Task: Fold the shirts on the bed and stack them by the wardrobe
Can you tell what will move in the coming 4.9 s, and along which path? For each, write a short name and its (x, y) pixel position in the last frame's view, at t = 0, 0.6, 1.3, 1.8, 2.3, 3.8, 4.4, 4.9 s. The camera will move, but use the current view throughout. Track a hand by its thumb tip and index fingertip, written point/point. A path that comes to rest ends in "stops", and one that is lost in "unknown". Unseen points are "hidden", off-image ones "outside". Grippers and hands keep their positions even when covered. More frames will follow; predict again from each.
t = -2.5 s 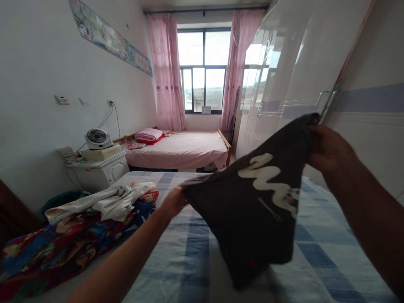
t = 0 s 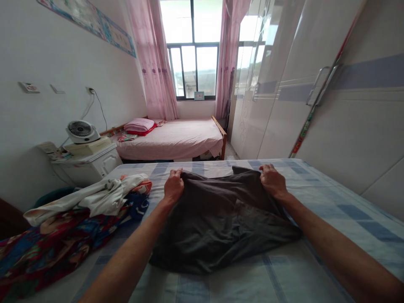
dark gray printed T-shirt: (221, 217) (218, 219) (227, 229) (228, 214) (232, 232) (233, 226) stops
left hand: (182, 180)/(184, 171) (151, 261)/(167, 253) (163, 254)/(169, 251) (176, 223)/(172, 207) (170, 240)/(172, 232) (208, 250)/(213, 236) (233, 265)/(239, 242) (188, 215)/(193, 205)
right hand: (260, 175)/(256, 172) (261, 217)/(257, 214) (326, 249)/(313, 235) (293, 230)/(292, 212) (315, 244)/(304, 228) (262, 220)/(252, 212) (257, 224)/(252, 212) (272, 201)/(268, 194)

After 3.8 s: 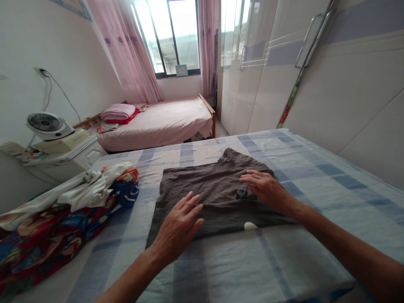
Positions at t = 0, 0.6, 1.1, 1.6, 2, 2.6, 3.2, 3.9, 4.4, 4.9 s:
dark gray printed T-shirt: (215, 198) (215, 198) (215, 198) (211, 201) (209, 204) (217, 209) (214, 210) (214, 210) (221, 208) (260, 201)
left hand: (200, 220)/(204, 208) (224, 228)/(229, 209) (180, 193)/(184, 184) (169, 177)/(171, 174) (162, 185)/(164, 186) (155, 197)/(164, 196) (181, 197)/(184, 185) (158, 197)/(158, 197) (172, 203)/(174, 208) (242, 166)/(241, 159)
right hand: (250, 187)/(240, 182) (245, 192)/(240, 181) (259, 169)/(256, 164) (236, 158)/(234, 156) (258, 165)/(255, 157) (273, 194)/(263, 190) (246, 182)/(240, 171) (244, 184)/(242, 171) (240, 194)/(234, 179) (276, 163)/(256, 164)

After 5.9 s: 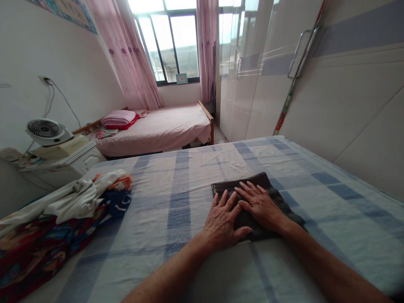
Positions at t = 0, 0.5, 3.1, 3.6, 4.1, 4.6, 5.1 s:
dark gray printed T-shirt: (252, 206) (246, 210) hidden (297, 177) stops
white T-shirt with green and yellow sleeves: (69, 198) (69, 198) (69, 198) (71, 188) (207, 213) (208, 210) (192, 228)
left hand: (252, 232)/(247, 201) (222, 210)/(215, 196) (122, 191)/(120, 180) (94, 181)/(105, 177) (188, 223)/(196, 219) (162, 206)/(168, 205) (92, 280)/(97, 280)
right hand: (243, 199)/(238, 185) (255, 187)/(255, 176) unknown

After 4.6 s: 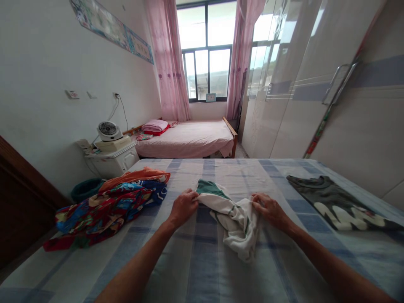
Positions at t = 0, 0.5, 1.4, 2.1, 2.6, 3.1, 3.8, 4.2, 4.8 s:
white T-shirt with green and yellow sleeves: (232, 215) (218, 225) (212, 202) (213, 204) (225, 228) (229, 148) (229, 198) (231, 198) (232, 205)
left hand: (195, 201)/(199, 201) (148, 239)/(151, 240) (177, 165)/(177, 159) (155, 222)/(160, 223) (159, 277)/(168, 266) (172, 126)/(175, 118) (178, 215)/(181, 207) (185, 207)/(184, 205) (165, 229)/(174, 217)
right hand: (254, 202)/(252, 204) (282, 192)/(279, 194) (267, 165)/(265, 162) (274, 202)/(271, 202) (303, 267)/(294, 261) (301, 123)/(304, 121) (308, 235)/(300, 225) (307, 228)/(304, 223) (321, 235)/(321, 231)

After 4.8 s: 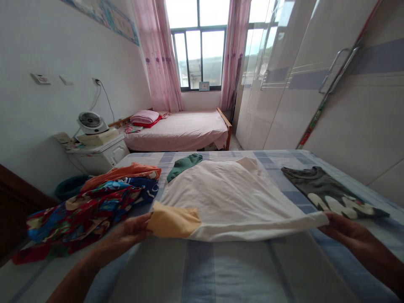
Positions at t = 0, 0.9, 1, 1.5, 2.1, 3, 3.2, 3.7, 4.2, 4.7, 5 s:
white T-shirt with green and yellow sleeves: (227, 200) (217, 189) (215, 179) (221, 197) (224, 203) (226, 206) (226, 206) (225, 196) (222, 202) stops
left hand: (155, 232)/(166, 217) (161, 194)/(159, 187) (158, 181)/(155, 174) (156, 212)/(157, 202) (152, 224)/(155, 214) (182, 173)/(185, 170) (183, 165)/(179, 165) (178, 159)/(178, 158) (194, 179)/(196, 173) (202, 233)/(211, 213) (175, 211)/(177, 198)
right hand: (318, 229)/(316, 223) (283, 189)/(280, 192) (289, 172)/(286, 175) (305, 218)/(302, 218) (305, 224)/(310, 232) (270, 168)/(265, 167) (263, 166)/(259, 163) (264, 162)/(264, 162) (249, 180)/(249, 172) (234, 218)/(227, 202) (265, 203)/(262, 191)

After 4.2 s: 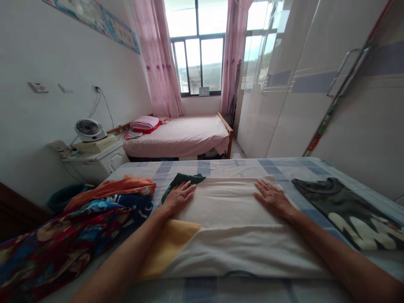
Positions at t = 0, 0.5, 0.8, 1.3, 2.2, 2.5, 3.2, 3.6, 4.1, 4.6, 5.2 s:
white T-shirt with green and yellow sleeves: (227, 226) (227, 226) (227, 226) (236, 225) (230, 230) (228, 233) (232, 233) (234, 231) stops
left hand: (193, 193)/(196, 186) (203, 269)/(213, 241) (170, 237)/(174, 219) (159, 222)/(159, 217) (163, 226)/(168, 210) (155, 229)/(163, 217) (159, 223)/(161, 202) (154, 228)/(157, 230) (162, 230)/(161, 230) (153, 236)/(156, 239) (150, 225)/(160, 218)
right hand: (256, 193)/(255, 184) (241, 246)/(232, 224) (277, 224)/(272, 208) (198, 232)/(201, 230) (198, 238)/(190, 225) (192, 243)/(187, 220) (197, 230)/(194, 208) (199, 228)/(195, 234) (189, 234)/(194, 229) (198, 243)/(193, 245) (193, 246)/(191, 246)

